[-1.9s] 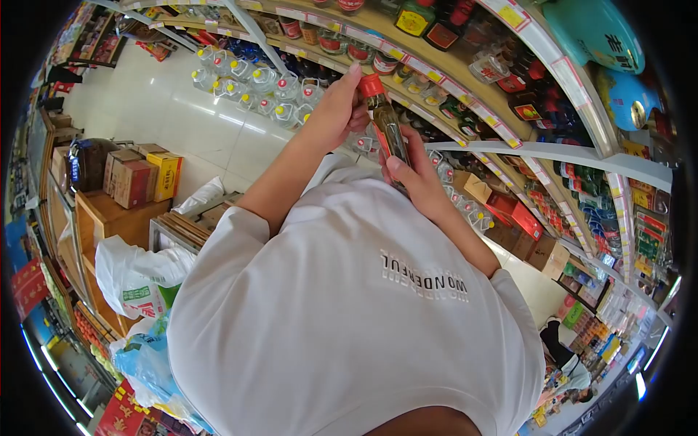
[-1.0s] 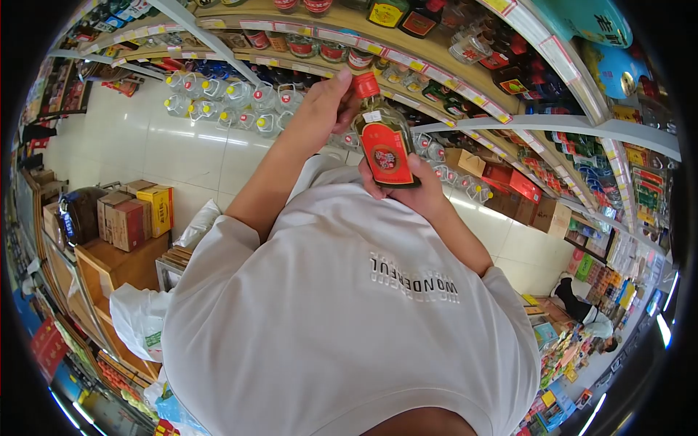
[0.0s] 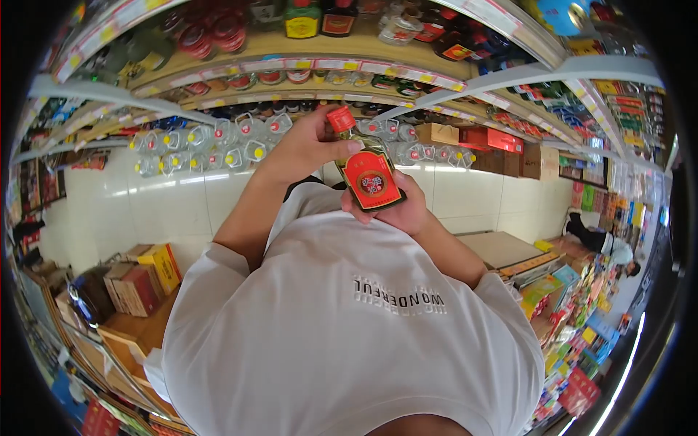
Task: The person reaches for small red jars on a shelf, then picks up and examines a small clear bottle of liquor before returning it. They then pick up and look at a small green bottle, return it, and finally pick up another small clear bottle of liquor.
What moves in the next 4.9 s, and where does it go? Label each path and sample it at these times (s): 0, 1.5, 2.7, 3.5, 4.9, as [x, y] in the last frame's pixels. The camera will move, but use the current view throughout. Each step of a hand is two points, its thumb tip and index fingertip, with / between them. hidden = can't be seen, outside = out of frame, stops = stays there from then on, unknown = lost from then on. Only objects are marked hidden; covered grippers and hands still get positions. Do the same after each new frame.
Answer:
amber liquor bottle with red label and red cap: [365, 167] [434, 44] [427, 35] stops
small clear liquor bottle with gold cap: [400, 27] hidden [411, 34] [390, 28] [294, 110]
left hand: [356, 146]/[355, 115] [470, 34]/[462, 17] [457, 29]/[442, 17] [425, 22]/[414, 10] [254, 83]/[261, 81]
right hand: [401, 169]/[349, 176] [496, 161]/[486, 155] [501, 154]/[494, 156] [493, 162]/[487, 162] [301, 156]/[293, 101]

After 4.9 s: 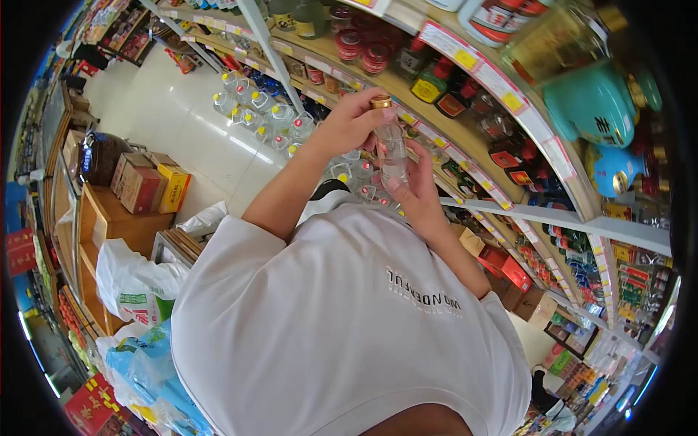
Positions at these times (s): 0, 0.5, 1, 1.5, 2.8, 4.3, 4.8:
small clear liquor bottle with gold cap: [390, 147] [330, 134] [338, 130] [379, 139] [360, 154] [407, 98] [409, 74]
left hand: [391, 111]/[393, 113] [314, 84]/[322, 106] [334, 87]/[335, 101] [371, 94]/[373, 109] [348, 120]/[367, 123] [417, 78]/[411, 68] [417, 69]/[415, 52]
right hand: [387, 178]/[402, 141] [338, 147]/[337, 136] [363, 135]/[339, 126] [407, 148]/[374, 135] [389, 166]/[354, 152] [424, 160]/[412, 142] [430, 172]/[418, 159]

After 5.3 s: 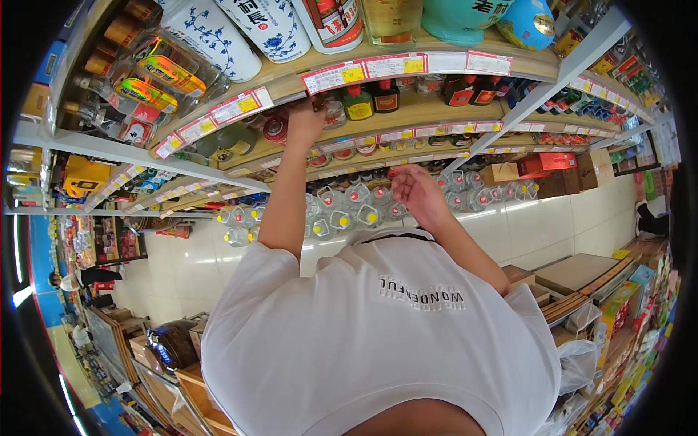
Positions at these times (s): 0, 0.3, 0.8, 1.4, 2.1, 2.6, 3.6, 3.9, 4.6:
small green bottle with yellow label: [358, 104] [358, 104] [358, 104] [358, 104] [358, 104] [361, 105] [364, 187] [351, 197] [370, 190]
left hand: [330, 106]/[319, 101] [324, 107]/[313, 99] [325, 108]/[313, 99] [323, 107]/[312, 100] [345, 102]/[326, 90] [366, 94]/[350, 87] [335, 157]/[342, 160] [316, 166]/[324, 175] [344, 149]/[354, 164]
right hand: [414, 170]/[400, 170] [415, 172]/[403, 172] [418, 179]/[406, 177] [419, 181]/[408, 179] [419, 178]/[408, 178] [426, 176]/[415, 176] [388, 197]/[366, 186] [362, 208]/[353, 197] [401, 187]/[372, 191]

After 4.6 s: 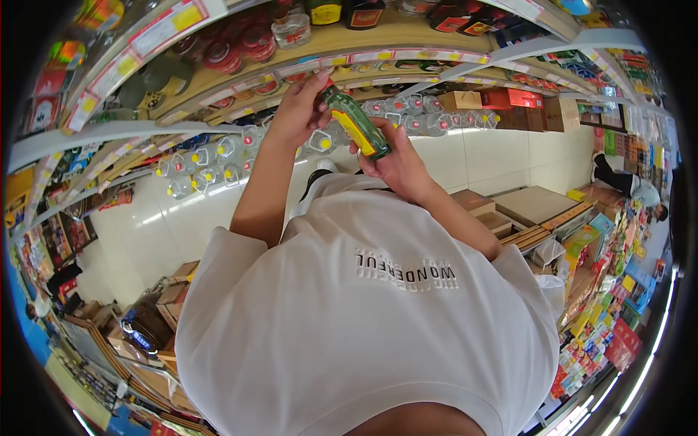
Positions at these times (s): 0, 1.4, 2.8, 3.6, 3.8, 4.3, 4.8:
small clear liquor bottle with gold cap: [290, 25] hidden [310, 21] [311, 29] [338, 52] [439, 46] [441, 14]
small green bottle with yellow label: [354, 122] [341, 17] [329, 18] stops
left hand: [321, 71]/[332, 89] outside outside [304, 23]/[283, 22] [324, 40]/[303, 46] [435, 32]/[411, 28] [438, 3]/outside
right hand: [406, 122]/[359, 124] [461, 94]/[431, 95] [446, 110]/[419, 115] [437, 114]/[415, 121] [428, 115]/[407, 118] [453, 120]/[435, 120] [512, 95]/[498, 94]

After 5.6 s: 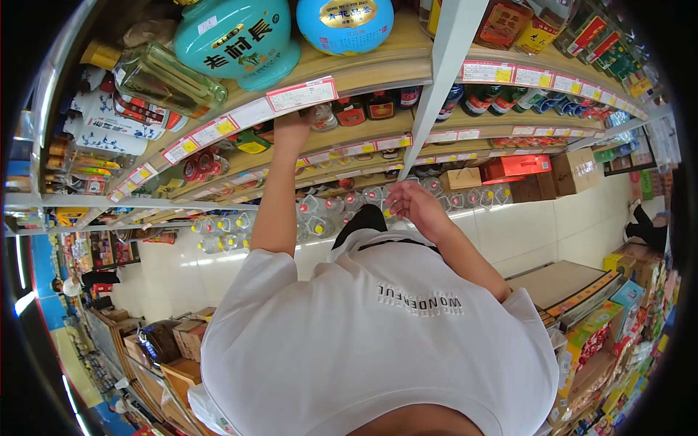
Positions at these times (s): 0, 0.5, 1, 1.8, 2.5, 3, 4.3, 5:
amber liquor bottle with red label and red cap: [349, 111] [349, 111] [349, 111] [351, 112] [361, 145] [408, 191] [399, 178] [351, 114]
left hand: [316, 107]/[307, 96] [310, 108]/[300, 107] [321, 109]/[305, 110] [357, 92]/[340, 88] [351, 122]/[338, 133] [410, 156]/[406, 154] [389, 143]/[386, 154] [352, 98]/[334, 89]
right hand: [406, 186]/[393, 191] [409, 191]/[395, 194] [416, 192]/[401, 195] [436, 193]/[423, 194] [426, 198]/[418, 191] [415, 201]/[413, 185] [403, 192]/[406, 173] [423, 170]/[430, 150]

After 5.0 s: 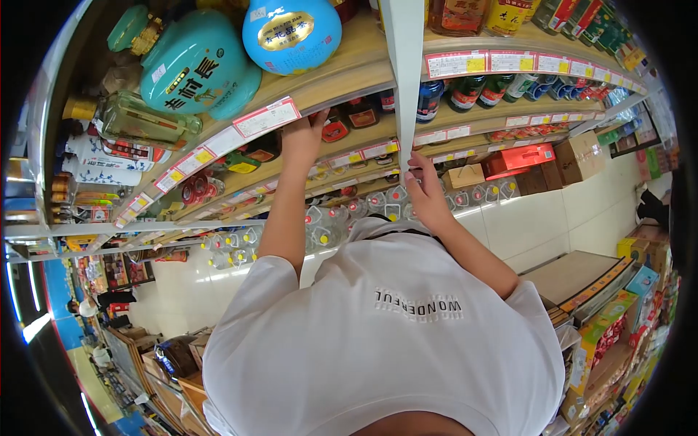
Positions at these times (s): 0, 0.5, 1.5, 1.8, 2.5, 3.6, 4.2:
left hand: [327, 111]/[309, 104] [330, 107]/[314, 102] [337, 121]/[316, 111] [322, 151]/[309, 143] [252, 183]/[243, 183] [188, 211]/[176, 204] [189, 207]/[181, 203]
right hand: [406, 176]/[413, 155] [414, 183]/[417, 166] [404, 198]/[403, 190] [389, 201]/[388, 193] [343, 223]/[339, 210] [243, 269]/[245, 262] [237, 271]/[239, 264]

